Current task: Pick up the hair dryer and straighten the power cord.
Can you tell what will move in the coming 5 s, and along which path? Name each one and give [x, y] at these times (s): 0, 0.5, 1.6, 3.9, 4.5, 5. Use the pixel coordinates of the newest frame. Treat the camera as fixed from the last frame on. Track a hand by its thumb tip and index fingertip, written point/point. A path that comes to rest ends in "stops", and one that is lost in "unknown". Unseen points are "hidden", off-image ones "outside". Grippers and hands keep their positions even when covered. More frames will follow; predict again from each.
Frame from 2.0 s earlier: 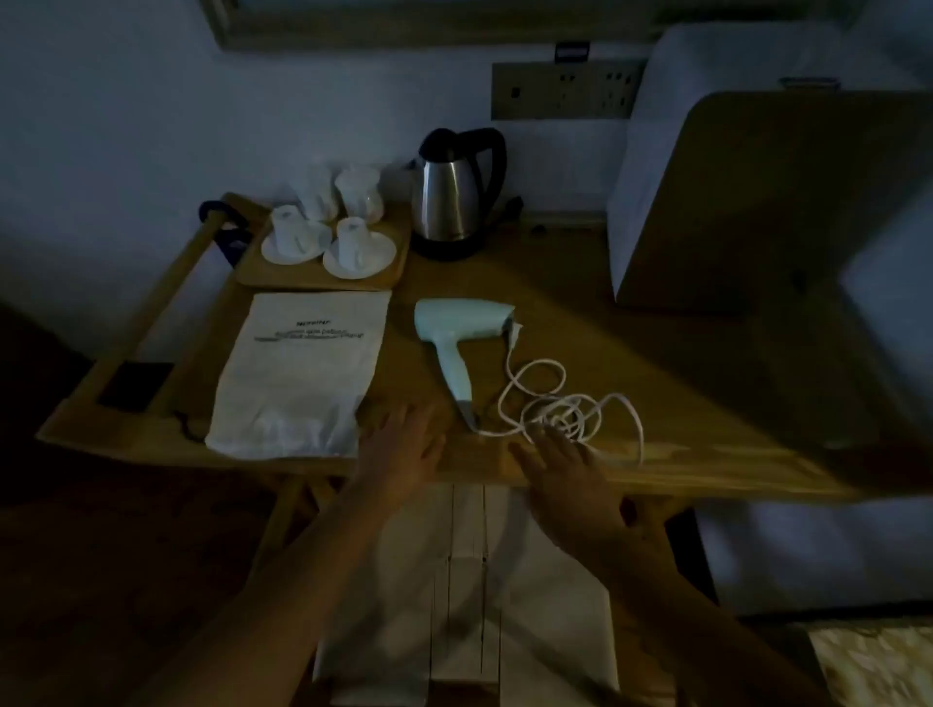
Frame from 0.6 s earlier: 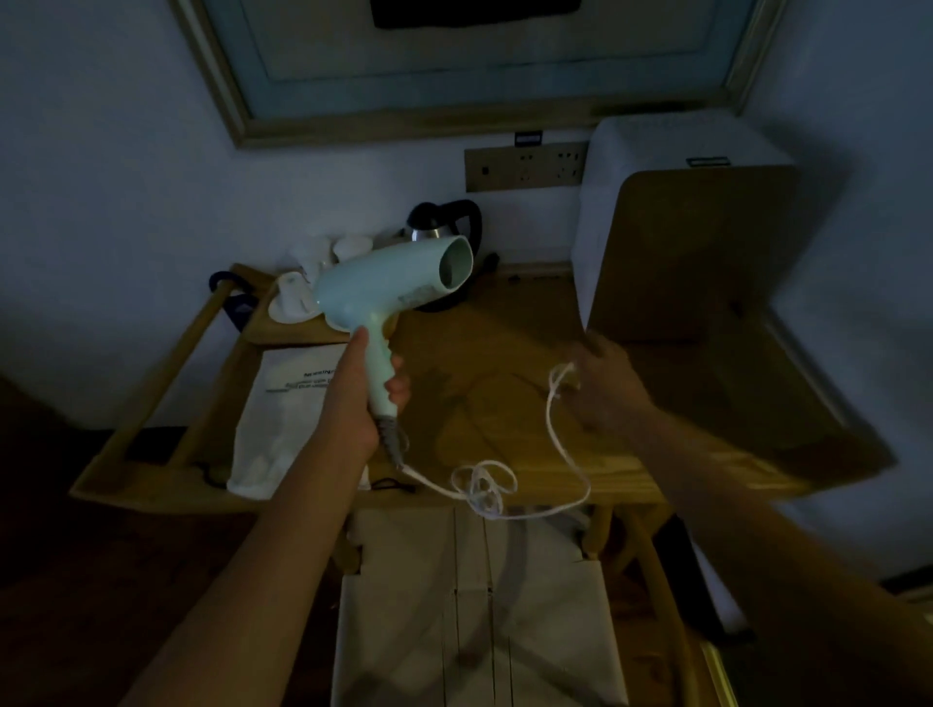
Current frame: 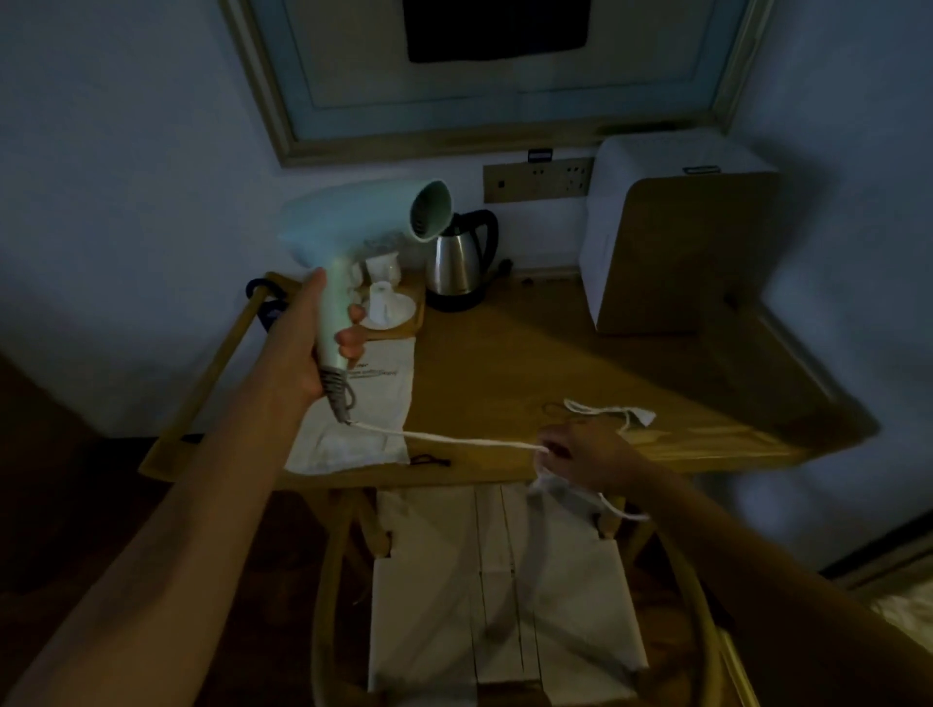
mint green hair dryer with white cord: [341, 242] [383, 294] [353, 301] [374, 288] [322, 294] [254, 288]
left hand: [329, 267]/[358, 289] [399, 341]/[403, 345] [392, 357]/[391, 363] [402, 373]/[392, 359] [361, 340]/[353, 346] [284, 340]/[288, 346]
right hand: [535, 452]/[539, 460] [572, 397]/[588, 418] [618, 359]/[594, 375] [538, 405]/[526, 377] [531, 524]/[528, 553] [578, 358]/[570, 362]

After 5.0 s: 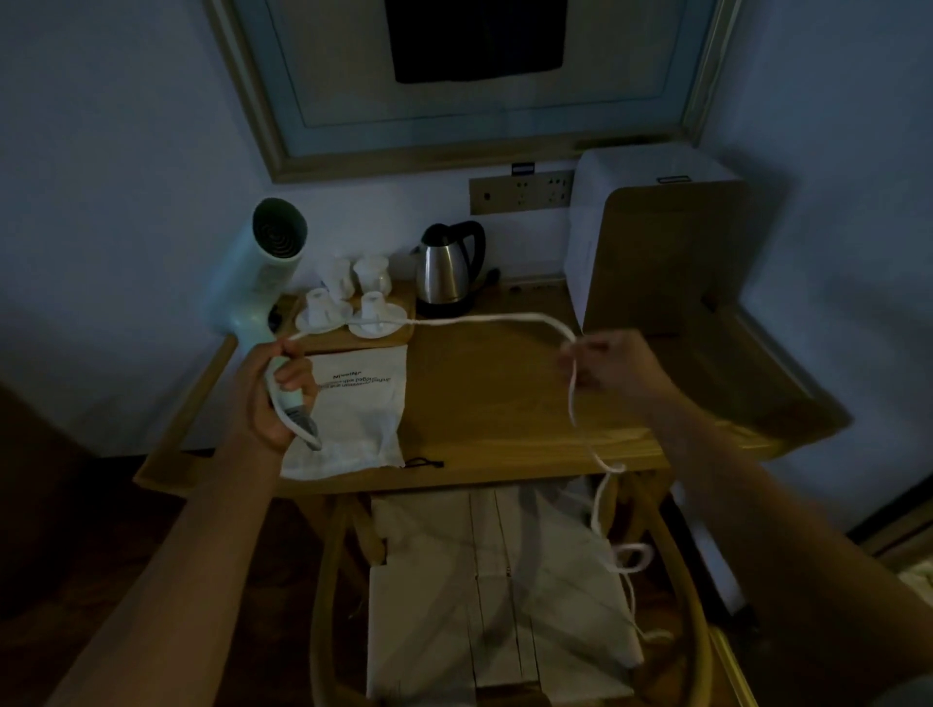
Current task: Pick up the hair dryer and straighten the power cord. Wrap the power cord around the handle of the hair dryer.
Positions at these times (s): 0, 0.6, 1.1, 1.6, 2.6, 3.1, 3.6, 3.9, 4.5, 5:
mint green hair dryer with white cord: [254, 292] [251, 289] [409, 317] [352, 300] [476, 398] [460, 376] [422, 379] [384, 354] [503, 543] [435, 404]
left hand: [284, 339]/[287, 347] [298, 341]/[285, 357] [416, 355]/[418, 359] [337, 332]/[364, 348] [442, 433]/[409, 399] [442, 427]/[436, 432] [400, 399]/[420, 435] [362, 381]/[391, 402] [463, 548]/[458, 533] [430, 437]/[422, 464]
right hand: [563, 352]/[556, 356] [556, 426]/[554, 437] [448, 464]/[435, 423] [517, 534]/[512, 559] [509, 344]/[496, 355] [477, 386]/[468, 380] [517, 505]/[508, 528] [518, 545]/[505, 567] [530, 400]/[533, 419] [466, 400]/[460, 412]

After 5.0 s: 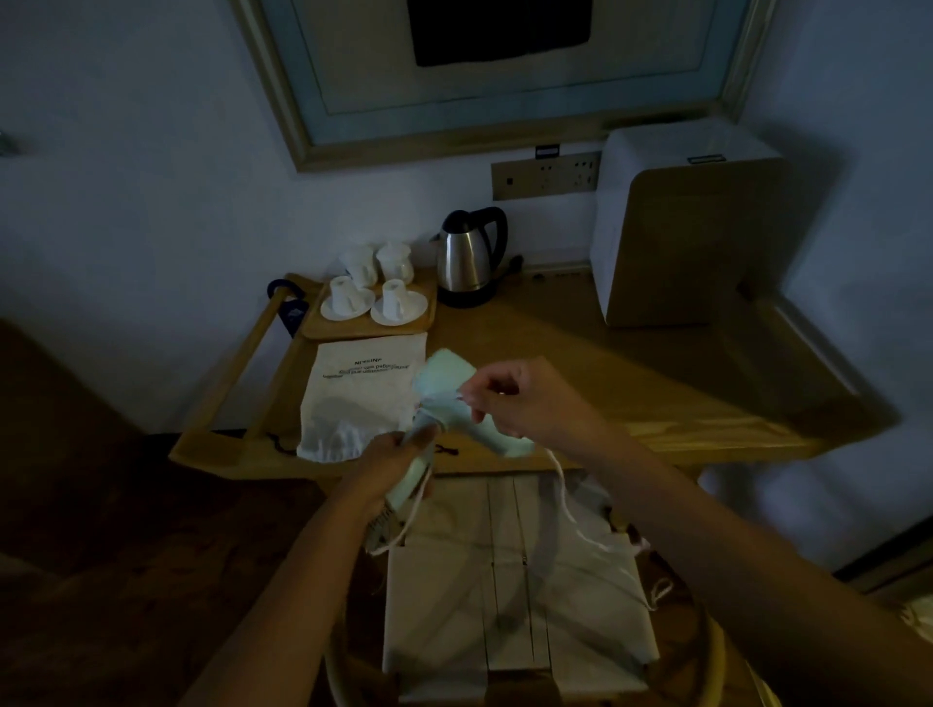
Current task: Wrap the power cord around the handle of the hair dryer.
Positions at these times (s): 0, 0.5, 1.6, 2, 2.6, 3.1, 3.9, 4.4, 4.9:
mint green hair dryer with white cord: [443, 394] [388, 345] [501, 473] [416, 383] [387, 342] [510, 535] [417, 379] [370, 349] [345, 360]
left hand: [437, 426]/[430, 452] [368, 377]/[397, 403] [470, 481]/[456, 484] [402, 409]/[414, 432] [363, 369]/[390, 398] [467, 538]/[463, 517] [399, 406]/[411, 435] [349, 369]/[372, 400] [342, 384]/[381, 407]
right hand: [466, 391]/[460, 403] [490, 500]/[476, 525] [470, 387]/[472, 392] [499, 443]/[502, 464] [513, 519]/[506, 527] [532, 392]/[535, 401] [511, 456]/[517, 467] [554, 456]/[549, 480] [639, 380]/[630, 402]

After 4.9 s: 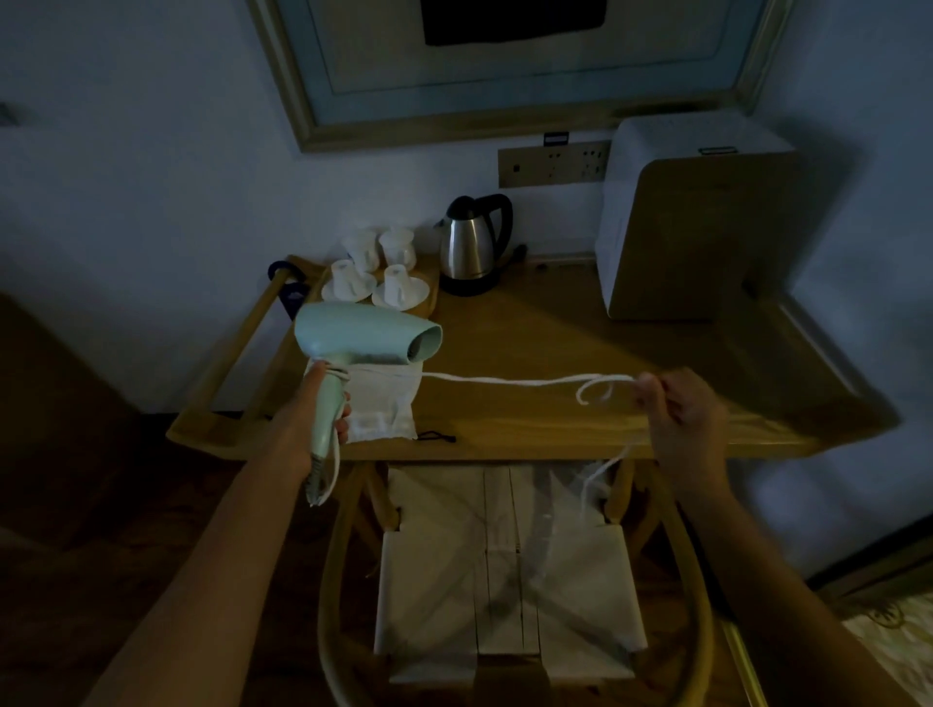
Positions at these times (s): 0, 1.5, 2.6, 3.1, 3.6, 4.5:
mint green hair dryer with white cord: [344, 343] [369, 285] [337, 235] [326, 232] [340, 251] [484, 430]
left hand: [340, 367]/[380, 391] [338, 298]/[363, 347] [297, 256]/[349, 300] [293, 259]/[331, 295] [311, 272]/[346, 310] [422, 431]/[424, 426]
right hand: [640, 371]/[630, 393] [508, 509]/[483, 523] [552, 452]/[534, 469] [598, 251]/[602, 250] [509, 468]/[509, 476] [542, 383]/[538, 394]

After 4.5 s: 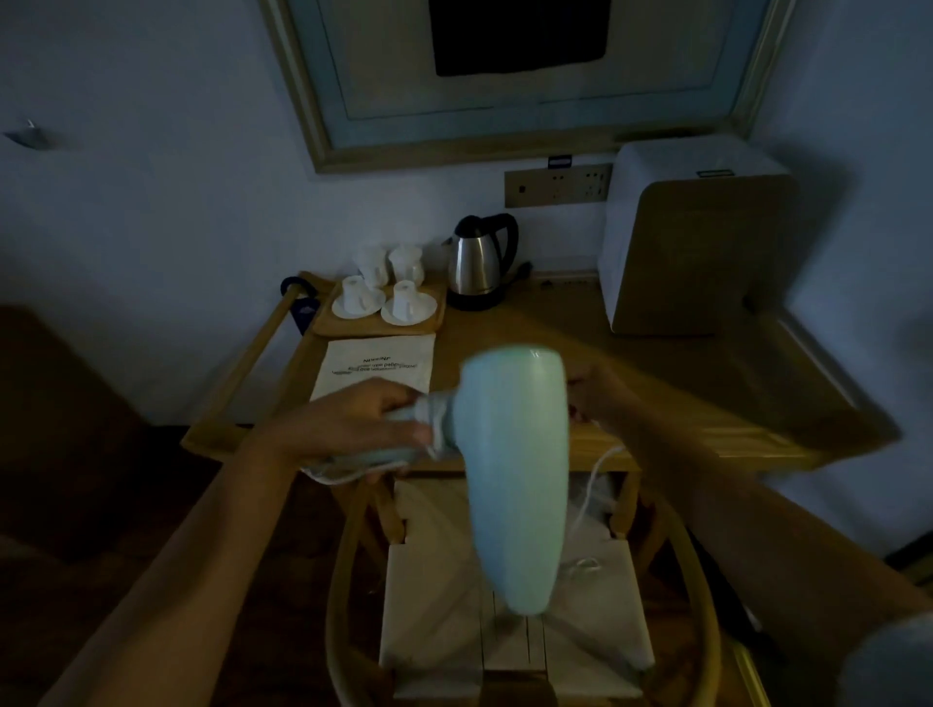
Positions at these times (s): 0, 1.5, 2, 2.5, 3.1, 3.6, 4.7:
mint green hair dryer with white cord: [496, 430] [435, 348] [546, 508] [486, 416] [450, 372] [415, 335] [454, 387]
left hand: [438, 428]/[438, 428] [415, 361]/[440, 402] [496, 521]/[489, 504] [467, 451]/[460, 468] [428, 398]/[441, 433] [388, 364]/[415, 391] [417, 403]/[408, 402]
right hand: [548, 392]/[545, 403] [522, 482]/[526, 505] [521, 404]/[536, 421] [505, 429]/[511, 441] [518, 503]/[509, 526] [543, 473]/[541, 484] [563, 412]/[567, 416]

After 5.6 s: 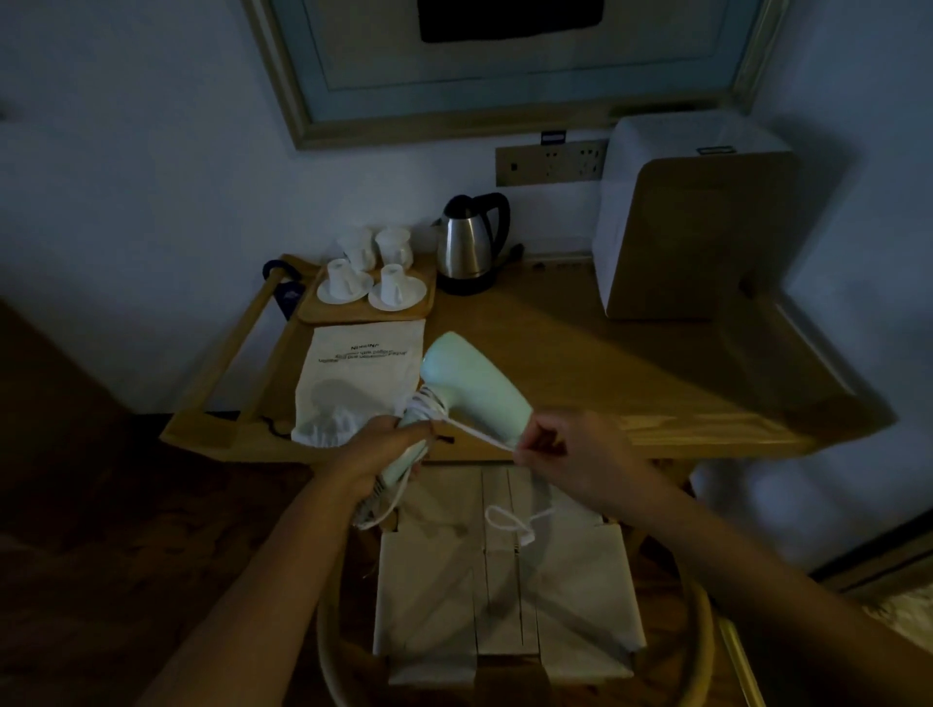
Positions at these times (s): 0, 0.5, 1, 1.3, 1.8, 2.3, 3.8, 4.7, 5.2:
mint green hair dryer with white cord: [453, 386] [447, 326] [432, 286] [438, 307] [505, 486] [461, 388] [511, 485] [505, 380] [508, 381]
left hand: [437, 421]/[434, 438] [415, 355]/[440, 386] [392, 309]/[424, 350] [366, 325]/[407, 370] [476, 499]/[444, 479] [442, 425]/[440, 442] [467, 513]/[453, 483] [487, 398]/[493, 449] [486, 443]/[510, 463]
right hand: [513, 448]/[515, 449] [518, 522]/[493, 532] [527, 438]/[526, 454] [527, 460]/[524, 473] [502, 355]/[496, 356] [518, 417]/[515, 428] [492, 387]/[510, 397] [485, 425]/[479, 433] [496, 421]/[484, 417]

